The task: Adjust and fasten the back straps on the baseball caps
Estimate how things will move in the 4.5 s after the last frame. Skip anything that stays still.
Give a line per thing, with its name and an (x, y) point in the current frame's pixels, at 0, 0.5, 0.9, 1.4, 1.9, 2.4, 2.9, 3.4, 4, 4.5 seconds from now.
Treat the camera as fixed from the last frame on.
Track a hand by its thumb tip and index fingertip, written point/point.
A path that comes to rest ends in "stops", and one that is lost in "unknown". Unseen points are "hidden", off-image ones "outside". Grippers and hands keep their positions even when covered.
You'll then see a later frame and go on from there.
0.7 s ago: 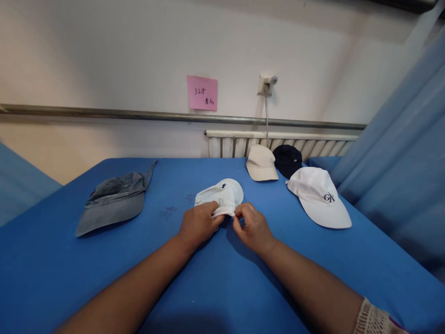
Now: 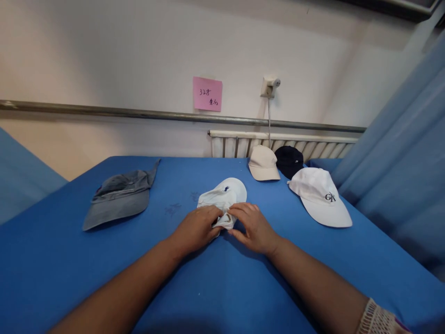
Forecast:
pale blue baseball cap with small dark logo: (223, 199) (226, 202) (224, 206) (225, 204) (225, 206) (220, 207) (217, 221) (224, 229) (219, 228) (210, 232)
left hand: (222, 227)/(222, 223) (220, 228)/(228, 215) (218, 246)/(217, 237) (206, 219)/(206, 218) (200, 221)/(201, 218) (197, 222)/(199, 212) (201, 215)/(202, 215) (227, 233)/(228, 220) (198, 209)/(195, 209) (186, 201)/(185, 200)
right hand: (230, 231)/(227, 214) (243, 218)/(239, 216) (240, 226)/(229, 220) (244, 224)/(237, 207) (245, 218)/(241, 206) (245, 227)/(237, 216) (237, 225)/(235, 213) (232, 229)/(233, 224) (242, 223)/(244, 227) (237, 224)/(234, 217)

